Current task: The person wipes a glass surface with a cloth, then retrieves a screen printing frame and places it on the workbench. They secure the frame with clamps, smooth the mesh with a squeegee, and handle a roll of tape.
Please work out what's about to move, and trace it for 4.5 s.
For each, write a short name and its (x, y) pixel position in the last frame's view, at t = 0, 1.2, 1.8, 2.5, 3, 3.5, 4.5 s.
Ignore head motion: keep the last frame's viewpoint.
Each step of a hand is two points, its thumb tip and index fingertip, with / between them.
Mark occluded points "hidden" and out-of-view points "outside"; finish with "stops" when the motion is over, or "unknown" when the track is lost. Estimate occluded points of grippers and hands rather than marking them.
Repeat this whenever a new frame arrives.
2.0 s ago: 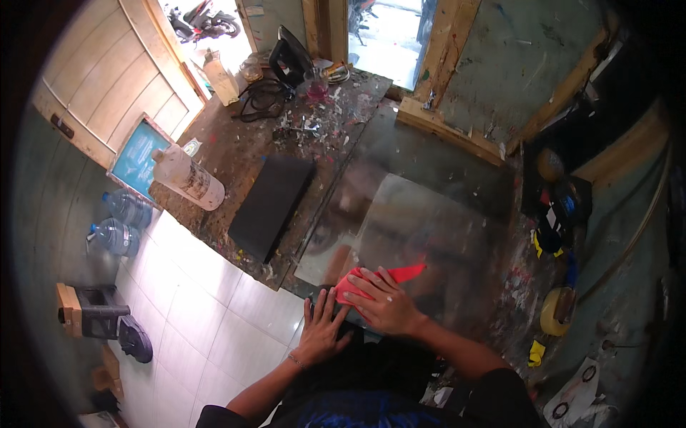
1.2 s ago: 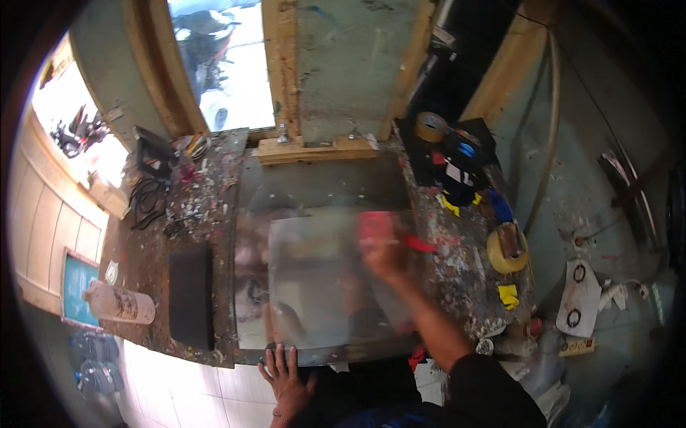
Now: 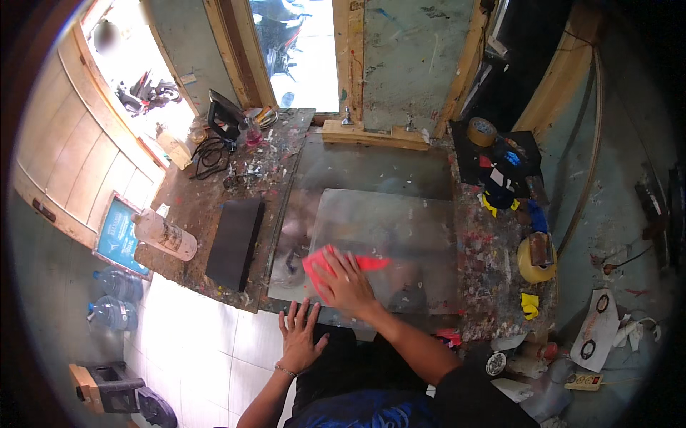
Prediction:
red cloth: (334, 264) (422, 304) (421, 303) (518, 156) (418, 235) (378, 228) (415, 228)
translucent plastic sheet: (384, 246) (395, 244) (394, 227) (449, 221) (379, 259) (387, 249) (376, 260)
left hand: (327, 337)/(316, 305) (341, 271)/(336, 264) (368, 276)/(365, 232) (372, 210)/(377, 200) (326, 254)/(324, 245) (332, 286)/(328, 257) (329, 295)/(326, 266)
right hand: (322, 284)/(316, 264) (413, 311)/(419, 299) (410, 303)/(415, 292) (510, 155)/(505, 142) (431, 247)/(430, 234) (360, 255)/(361, 229) (403, 242)/(406, 225)

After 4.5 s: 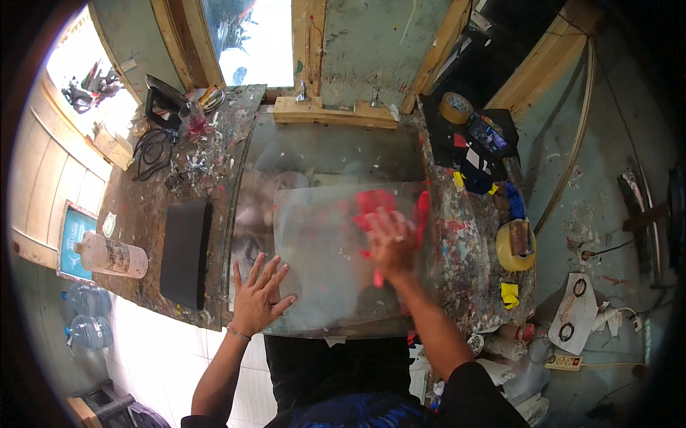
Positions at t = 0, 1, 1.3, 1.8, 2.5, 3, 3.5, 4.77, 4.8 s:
red cloth: (384, 217) (434, 355) (441, 345) (429, 339) (429, 339) hidden hidden hidden hidden
translucent plastic sheet: (343, 257) (352, 245) (357, 241) (381, 243) (361, 250) stops
clear glass mug: (195, 120) (195, 120) (195, 120) (195, 120) (195, 120) (195, 120) (195, 120) (183, 128) (181, 142)
left hand: (295, 301)/(287, 268) (258, 261)/(251, 245) (263, 262)/(260, 251) (273, 245)/(274, 245) (233, 286)/(215, 277) (141, 257)/(109, 264) (144, 253)/(132, 251) (162, 275)/(131, 276) (160, 276)/(130, 277)
right hand: (371, 235)/(374, 216) (436, 359)/(441, 353) (428, 363)/(427, 359) (468, 277)/(470, 275) (480, 289)/(488, 285) (343, 298)/(351, 264) (204, 255)/(214, 256) (185, 149)/(188, 116) (181, 158)/(181, 122)

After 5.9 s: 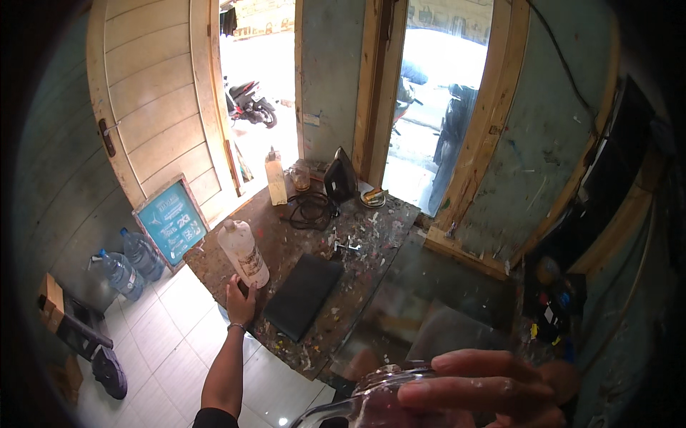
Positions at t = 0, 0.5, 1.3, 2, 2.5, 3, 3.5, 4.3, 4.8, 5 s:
clear glass mug: (391, 401) (425, 421) (468, 417) outside outside outside hidden (377, 245) (365, 210) (367, 211)

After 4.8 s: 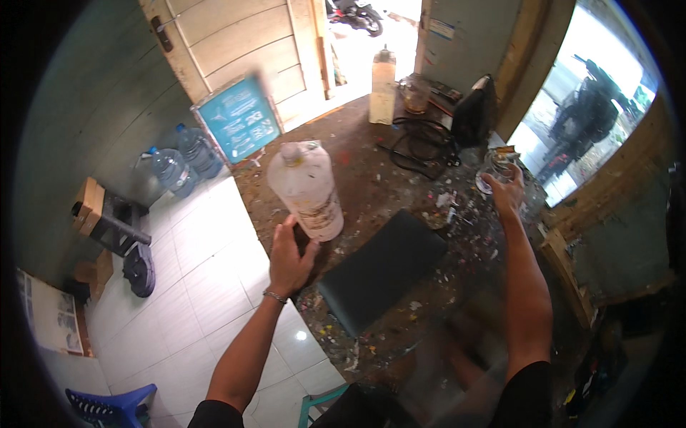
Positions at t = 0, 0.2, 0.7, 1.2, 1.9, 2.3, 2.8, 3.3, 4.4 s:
wooden screen printing frame with blue mesh: (239, 119) (239, 119) (239, 119) (239, 119) (239, 119) (239, 119) (239, 119) (239, 119) (240, 99)
left hand: (314, 241)/(294, 216) (316, 239)/(301, 217) (321, 279)/(299, 246) (351, 285)/(363, 261) (397, 394)/(399, 372) (422, 392)/(414, 392) (376, 403)/(375, 391) (245, 361)/(248, 364) (209, 124)/(202, 114)
right hand: (484, 175)/(507, 165) (473, 185)/(513, 169) outside outside outside outside outside/(520, 426) (247, 362)/(254, 338) (163, 201)/(182, 204)

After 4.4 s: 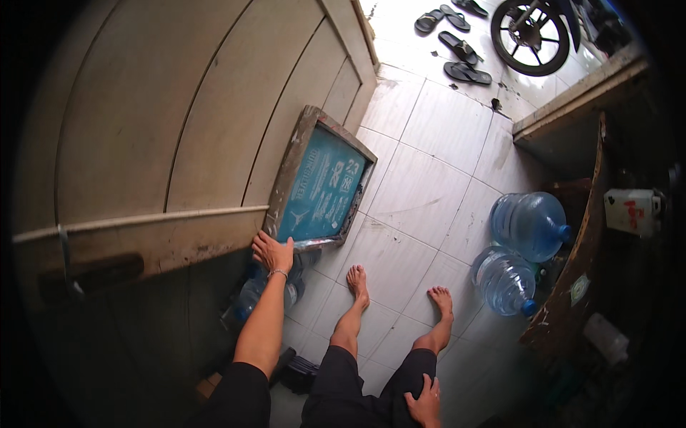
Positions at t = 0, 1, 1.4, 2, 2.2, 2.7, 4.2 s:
wooden screen printing frame with blue mesh: (319, 182) (380, 377) (420, 410) (540, 422) (578, 400) (614, 310) (611, 296)
left hand: (289, 240)/(260, 233) (332, 388)/(325, 378) outside outside (564, 416)/(557, 394) (588, 344)/(582, 342) (587, 321)/(585, 311)
right hand: (407, 392)/(428, 374) (381, 385)/(364, 375) outside outside outside (619, 349)/(621, 342) (616, 333)/(620, 328)

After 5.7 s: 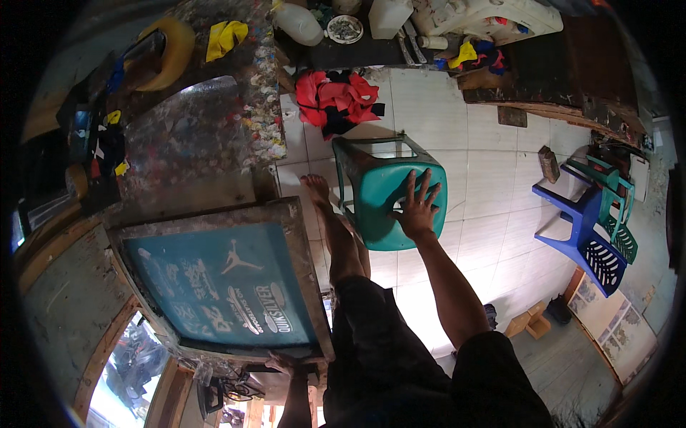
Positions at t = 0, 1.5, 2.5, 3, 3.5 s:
wooden screen printing frame with blue mesh: (220, 284) (227, 261) (226, 277) (221, 271) (228, 284)
left hand: (271, 350)/(271, 350) (294, 333)/(286, 340) (275, 350)/(266, 341) (269, 338)/(262, 340) (269, 341)/(259, 347)
right hand: (388, 216)/(414, 172) (231, 150)/(217, 120) (188, 193)/(166, 185) (203, 201)/(169, 190) (204, 206)/(170, 200)

